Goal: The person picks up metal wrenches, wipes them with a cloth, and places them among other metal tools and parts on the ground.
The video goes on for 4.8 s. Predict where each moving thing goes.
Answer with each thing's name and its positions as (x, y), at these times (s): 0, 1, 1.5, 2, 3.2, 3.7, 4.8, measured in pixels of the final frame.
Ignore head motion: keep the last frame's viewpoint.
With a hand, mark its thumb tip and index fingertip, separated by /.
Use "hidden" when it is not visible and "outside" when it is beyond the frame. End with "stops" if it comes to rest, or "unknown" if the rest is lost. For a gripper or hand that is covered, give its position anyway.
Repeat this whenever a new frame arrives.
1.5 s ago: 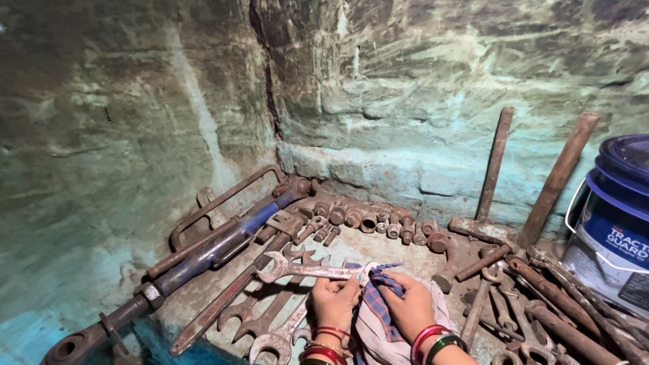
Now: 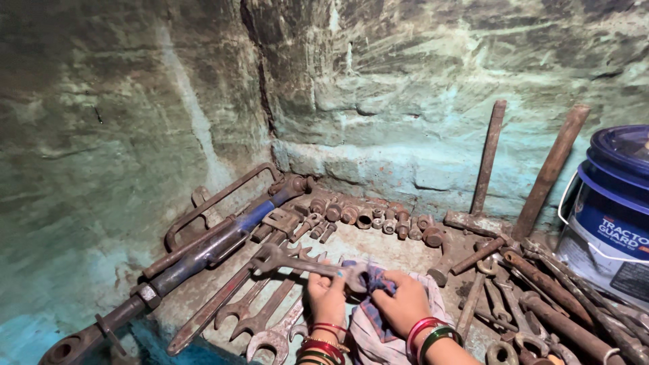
left hand: (341, 272)/(330, 260) (334, 270)/(325, 269) (338, 270)/(328, 269) (344, 275)/(334, 267) (355, 274)/(343, 267) (353, 276)/(341, 267) (346, 272)/(336, 266)

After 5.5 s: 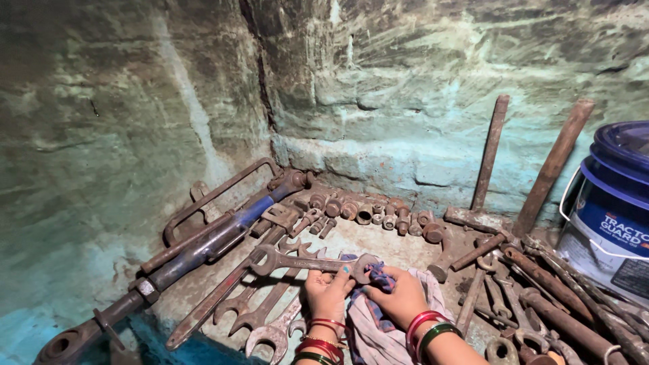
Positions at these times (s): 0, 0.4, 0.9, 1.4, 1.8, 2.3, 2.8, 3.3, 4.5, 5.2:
large double open-ended wrench: (310, 264) (309, 265) (310, 265) (308, 265) (318, 260) (316, 262) (318, 263) (309, 265) (301, 251) (286, 279)
blue and pink checked cloth: (371, 316) (372, 319) (374, 319) (382, 301) (373, 314) (374, 314) (374, 313) (382, 303) (388, 293) (384, 294)
left hand: (345, 268)/(335, 260) (342, 265)/(334, 260) (344, 266)/(335, 261) (342, 265)/(333, 259) (352, 270)/(346, 264) (346, 267)/(339, 263) (349, 266)/(342, 264) (340, 264)/(333, 259) (327, 263)/(323, 256) (299, 295)/(303, 289)
right hand: (369, 291)/(375, 275) (369, 286)/(374, 280) (369, 289)/(373, 280) (404, 253)/(413, 256) (383, 290)/(378, 268) (386, 292)/(374, 263) (382, 288)/(382, 268) (396, 262)/(401, 247) (413, 268)/(412, 252) (407, 266)/(409, 251)

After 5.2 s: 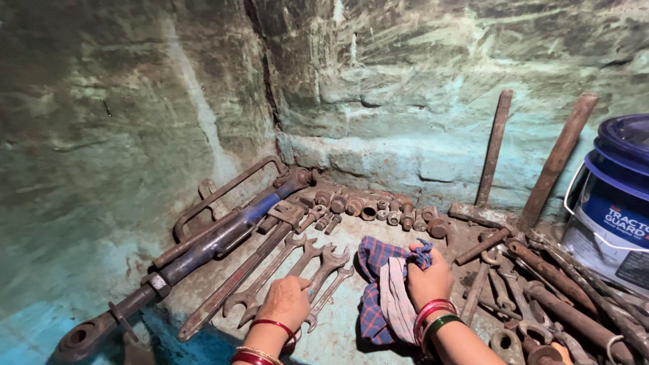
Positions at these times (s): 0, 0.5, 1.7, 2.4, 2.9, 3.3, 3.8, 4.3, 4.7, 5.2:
blue and pink checked cloth: (389, 289) (389, 288) (380, 293) (398, 285) (622, 216) outside outside outside (578, 276) (459, 275)
slim rusty spanner: (474, 296) (474, 296) (474, 296) (474, 296) (474, 296) (471, 306) (487, 303) (488, 282) (502, 254) hidden
left hand: (305, 290)/(310, 283) (289, 280)/(290, 276) (294, 292)/(287, 281) (402, 280)/(387, 263) (435, 326)/(445, 309) (465, 349)/(457, 302) (493, 350)/(484, 313) (519, 324)/(520, 322) (485, 217)/(495, 208) (448, 217)/(449, 213)
right hand: (412, 260)/(414, 247) (413, 260)/(414, 247) (389, 271)/(397, 248) (397, 267)/(407, 244) outside outside outside outside (594, 229)/(602, 238) (449, 230)/(449, 217)

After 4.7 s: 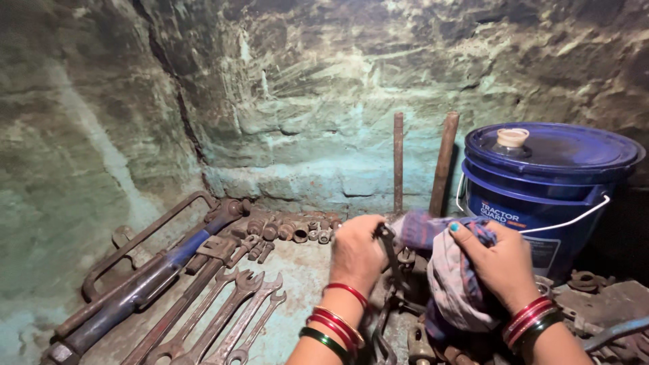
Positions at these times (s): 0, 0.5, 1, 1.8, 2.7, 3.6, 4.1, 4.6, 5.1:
blue and pink checked cloth: (453, 269) (370, 285) (367, 296) (395, 293) (376, 286) (380, 282) (411, 274) stops
slim rusty spanner: (391, 262) hidden hidden (335, 262) (349, 254) (354, 253) hidden hidden hidden
left hand: (376, 231)/(383, 222) (352, 235)/(354, 231) (349, 241)/(350, 238) (338, 265)/(338, 254) (353, 258)/(354, 255) (358, 260)/(354, 264) (345, 260)/(344, 263) (351, 262)/(352, 261) (354, 259)/(354, 264)
right hand: (457, 228)/(466, 235) (356, 246)/(357, 234) (357, 254)/(355, 252) (350, 277)/(355, 264) (362, 233)/(351, 227) (381, 226)/(385, 220) (350, 257)/(346, 238) (359, 247)/(355, 233) (358, 252)/(351, 236)

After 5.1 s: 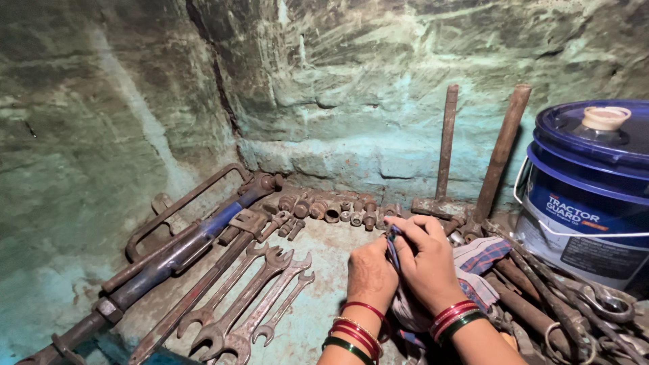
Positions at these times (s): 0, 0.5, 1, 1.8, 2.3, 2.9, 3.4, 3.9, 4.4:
blue and pink checked cloth: (464, 274) (465, 275) (465, 274) (416, 276) (412, 279) (409, 281) (405, 293) (418, 302) (434, 282)
slim rusty spanner: hidden hidden hidden hidden (389, 244) (380, 245) (374, 242) (377, 250) (374, 241)
left hand: (394, 244)/(393, 249) (395, 246)/(398, 246) (395, 244)/(396, 245) (397, 250)/(400, 244) (389, 252)/(394, 246) (383, 254)/(387, 246) (373, 241)/(369, 230) stops
right hand: (400, 237)/(393, 219) (403, 245)/(394, 220) (411, 245)/(402, 220) (422, 223)/(423, 213) (416, 220)/(404, 217) (398, 232)/(395, 225) (386, 247)/(386, 229) (379, 264)/(382, 260) (380, 260)/(383, 253)

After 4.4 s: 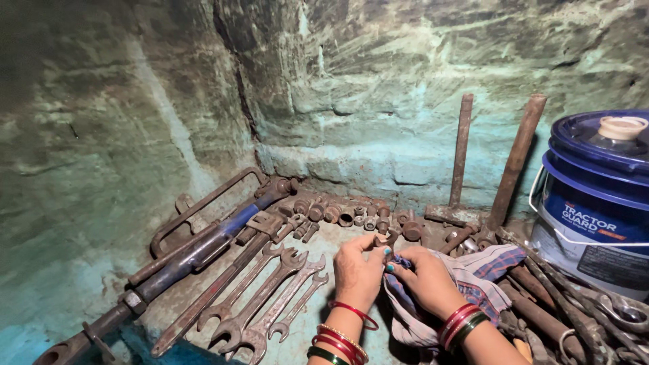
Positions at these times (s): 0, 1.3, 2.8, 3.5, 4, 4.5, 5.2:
blue and pink checked cloth: (446, 289) (472, 283) (466, 286) (463, 289) (465, 288) (463, 288) (456, 289)
slim rusty spanner: (386, 246) hidden (382, 241) (354, 270) (347, 273) (382, 255) hidden
left hand: (383, 248)/(381, 237) (398, 251)/(397, 248) (385, 248)/(381, 243) (331, 234)/(340, 246) (326, 229)/(347, 220) (390, 237)/(406, 223) (386, 234)/(405, 230)
right hand: (392, 266)/(395, 259) (409, 251)/(402, 236) (395, 258)/(390, 249) (378, 289)/(374, 276) (393, 253)/(398, 246) (392, 260)/(396, 246) (380, 271)/(379, 272)

